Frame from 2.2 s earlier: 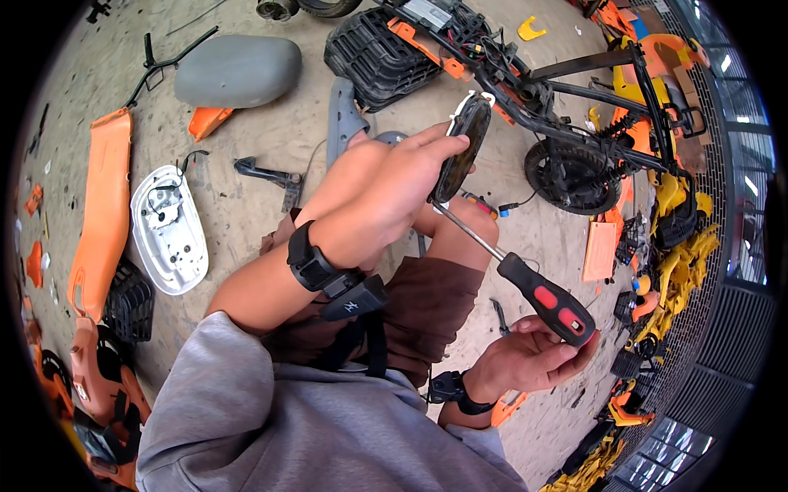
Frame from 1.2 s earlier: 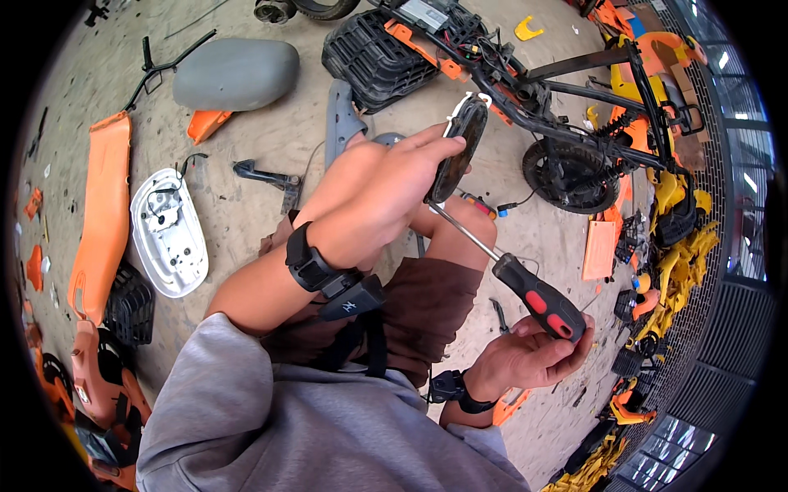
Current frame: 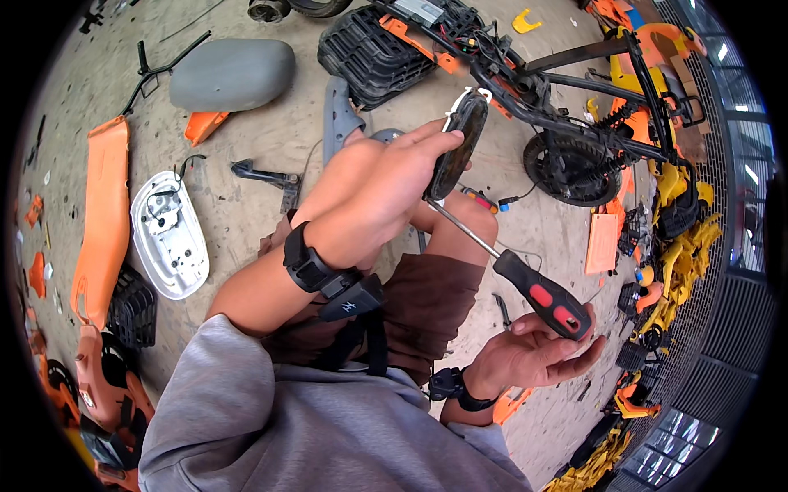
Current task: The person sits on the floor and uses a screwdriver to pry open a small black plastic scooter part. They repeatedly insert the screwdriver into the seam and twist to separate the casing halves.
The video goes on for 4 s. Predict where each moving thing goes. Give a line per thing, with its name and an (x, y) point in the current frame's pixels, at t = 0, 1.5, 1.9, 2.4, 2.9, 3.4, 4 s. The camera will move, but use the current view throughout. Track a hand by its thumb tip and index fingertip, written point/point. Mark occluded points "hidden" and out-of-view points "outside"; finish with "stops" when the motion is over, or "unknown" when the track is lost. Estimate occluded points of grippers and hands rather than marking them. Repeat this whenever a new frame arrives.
left hand: (459, 132)/(468, 132) (462, 136)/(467, 132) (465, 135)/(473, 133) (465, 136)/(470, 134) (466, 138)/(469, 136) (471, 143)/(472, 133) (455, 136)/(471, 142)

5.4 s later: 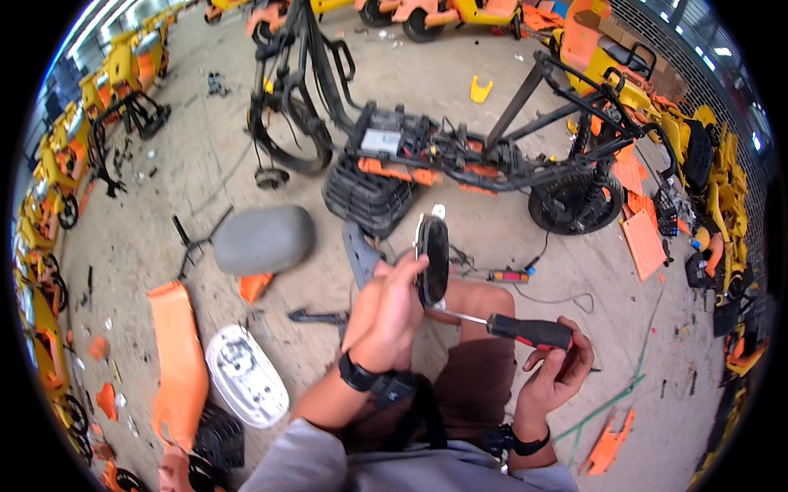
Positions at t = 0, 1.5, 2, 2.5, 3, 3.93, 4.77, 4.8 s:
black oval plastic scooter part with white tabs: (432, 260) (415, 256) (414, 255) (415, 256) (393, 255) (407, 259) (424, 256) (423, 256)
screwdriver with black and red handle: (502, 326) (581, 387) (512, 446) (509, 428) (500, 369) (503, 345) (506, 323) (505, 323)
left hand: (416, 259)/(432, 251) (399, 251)/(423, 241) (398, 251)/(422, 243) (397, 249)/(419, 242) (378, 249)/(400, 235) (391, 254)/(413, 244) (392, 247)/(424, 243) (392, 246)/(425, 241)
right hand: (556, 351)/(576, 327) (566, 396)/(571, 390) (508, 450)/(504, 453) (499, 435)/(496, 440) (499, 378)/(502, 380) (502, 356)/(505, 356) (514, 361)/(523, 339) (511, 361)/(521, 340)

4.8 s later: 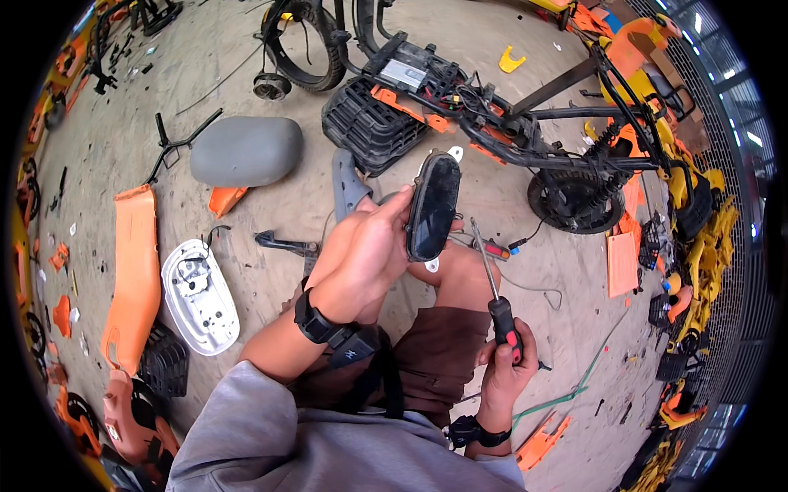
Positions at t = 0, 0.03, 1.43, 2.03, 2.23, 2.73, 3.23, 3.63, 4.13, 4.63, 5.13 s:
black oval plastic scooter part with white tabs: (433, 207) (433, 206) (430, 204) (433, 207) (435, 208) (440, 210) (447, 209) (448, 207) stops
screwdriver with black and red handle: (497, 303) (497, 302) (470, 309) (472, 307) (477, 308) (483, 312) (495, 301) stops
left hand: (402, 187)/(437, 192) (403, 186)/(437, 190) (409, 184)/(439, 187) (414, 186)/(445, 200) (419, 193)/(443, 198) (428, 202)/(443, 193) (439, 208)/(452, 191) (443, 210)/(452, 189) (442, 217)/(450, 195) stops
right hand: (497, 345)/(509, 324) (494, 344)/(508, 324) (471, 340)/(477, 335) (483, 350)/(502, 330) (488, 352)/(505, 333) (495, 359)/(522, 335) (542, 338)/(566, 309) (531, 339)/(559, 310) (536, 332)/(550, 312) stops

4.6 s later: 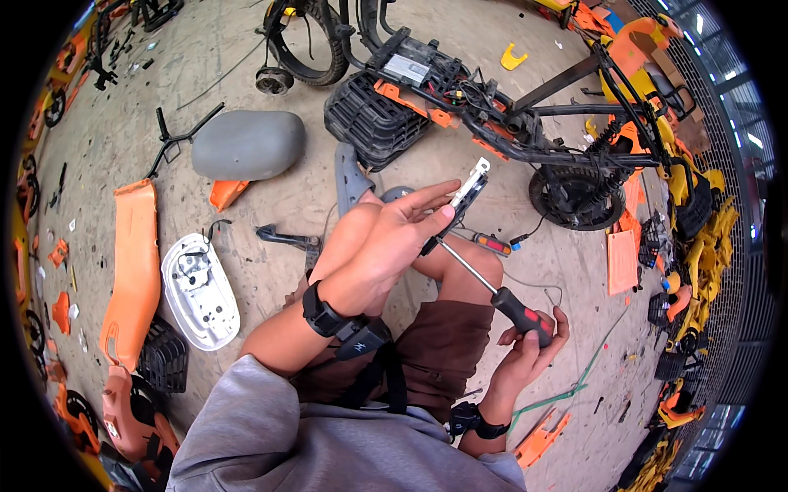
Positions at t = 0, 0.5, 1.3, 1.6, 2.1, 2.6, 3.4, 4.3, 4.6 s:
right hand: (539, 329)/(557, 309) (542, 327)/(557, 306) (532, 326)/(546, 306) (530, 326)/(542, 307) (535, 331)/(549, 310) (524, 329)/(538, 312) (522, 331)/(533, 318) (513, 336)/(534, 321) (528, 326)/(523, 317)

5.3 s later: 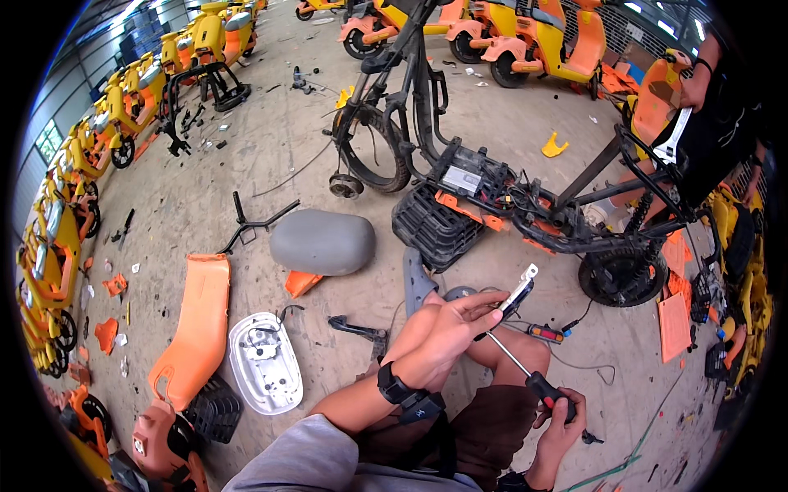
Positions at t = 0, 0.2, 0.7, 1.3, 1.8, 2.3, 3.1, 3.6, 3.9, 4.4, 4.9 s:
black oval plastic scooter part with white tabs: (512, 298) (501, 295) (498, 300) (491, 302) (471, 287) (470, 287) (469, 288) (453, 282) stops
screwdriver with black and red handle: (533, 380) (525, 378) (518, 380) (508, 375) (570, 393) (529, 412) (530, 410) (530, 412) (529, 413) (512, 422) (492, 391)
left hand: (499, 311)/(505, 294) (488, 305)/(493, 292) (486, 306)/(492, 291) (478, 295)/(487, 287) (458, 294)/(473, 275) (458, 283)/(473, 274) (462, 293)/(470, 276) (440, 282)/(450, 269) (451, 293)/(455, 271) (441, 290)/(448, 270) (444, 286)/(450, 271)
right hand: (559, 397)/(560, 392) (551, 396)/(552, 390) (544, 398)/(542, 393) (542, 390)/(527, 392) (575, 403)/(578, 403) (529, 410)/(534, 415) (534, 409)/(539, 414) (532, 409)/(538, 414) (530, 410)/(536, 415) (510, 424)/(511, 429) (486, 397)/(496, 394)

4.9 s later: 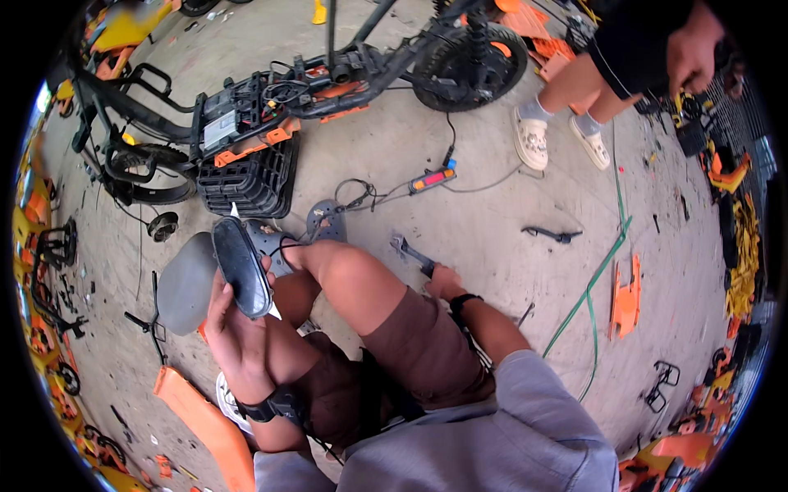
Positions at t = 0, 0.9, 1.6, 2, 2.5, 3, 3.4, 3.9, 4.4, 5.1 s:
black oval plastic scooter part with white tabs: (243, 268) (250, 265) (276, 254) (286, 249) (287, 254) (292, 248) (225, 266) (223, 268) (230, 266) (292, 244)
screwdriver with black and red handle: (428, 271) (431, 263) (484, 279) (588, 285) (617, 289) (498, 238) (466, 251) (429, 240) (435, 237) (462, 249)
metal adjustable wrench: (412, 252) (411, 251) (476, 258) (621, 268) (676, 268) hidden hidden hidden hidden hidden
left hand: (228, 286)/(235, 253) (230, 289)/(244, 252) (252, 273)/(270, 236) (259, 267)/(282, 234) (263, 270)/(285, 240) (256, 256)/(294, 234) (199, 281)/(216, 253) (199, 282)/(216, 249) (205, 281)/(221, 250) (266, 256)/(279, 223)
right hand: (427, 282)/(436, 269) (432, 264)/(435, 261) (475, 286)/(480, 287) (606, 268)/(597, 260) (637, 282)/(622, 265) (503, 270)/(514, 228) (467, 261)/(473, 249) (431, 251)/(435, 241) (439, 249)/(443, 236) (496, 269)/(472, 246)

